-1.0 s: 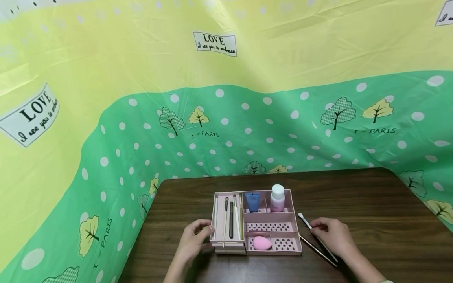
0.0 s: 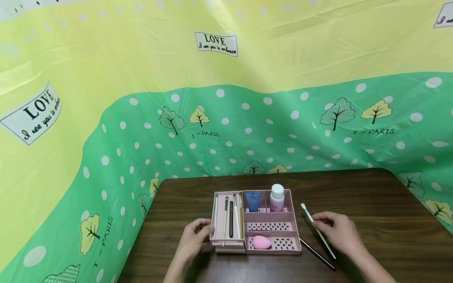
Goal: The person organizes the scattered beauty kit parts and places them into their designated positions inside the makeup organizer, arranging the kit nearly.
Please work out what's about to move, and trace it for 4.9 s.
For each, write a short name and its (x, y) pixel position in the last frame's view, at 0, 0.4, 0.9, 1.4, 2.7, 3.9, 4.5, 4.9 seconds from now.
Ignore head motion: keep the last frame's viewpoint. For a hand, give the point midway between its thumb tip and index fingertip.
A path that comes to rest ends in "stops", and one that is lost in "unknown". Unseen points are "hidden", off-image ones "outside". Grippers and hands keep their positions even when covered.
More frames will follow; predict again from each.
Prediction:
white makeup brush: (319, 231) (317, 226) (310, 220) (302, 213) (267, 211) (236, 205) (224, 208) (223, 211)
right hand: (322, 222) (320, 217) (315, 208) (307, 202) (273, 200) (243, 194) (232, 201) (231, 202)

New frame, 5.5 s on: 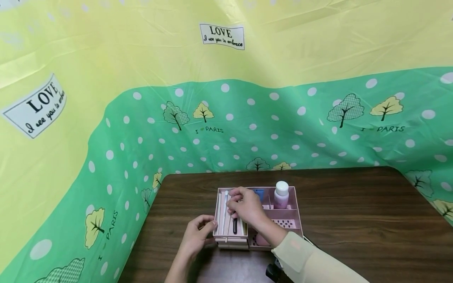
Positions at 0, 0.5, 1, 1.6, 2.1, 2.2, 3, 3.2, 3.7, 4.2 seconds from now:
right hand: (235, 200) (239, 198) (249, 199) (271, 204) (294, 210) (298, 211) (315, 229) (315, 236) (317, 241) (320, 237)

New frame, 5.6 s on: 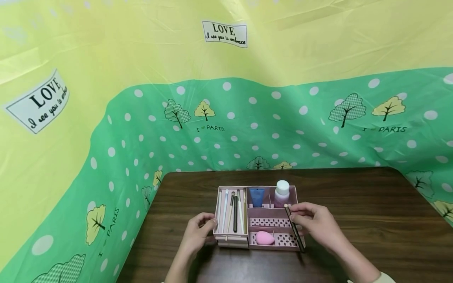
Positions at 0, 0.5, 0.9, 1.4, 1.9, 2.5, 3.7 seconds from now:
black makeup brush: (294, 228) (274, 223) (259, 217) (241, 211) (229, 209) (226, 213) (227, 214)
right hand: (298, 214) (278, 209) (264, 203) (248, 197) (240, 196) (237, 200) (263, 209)

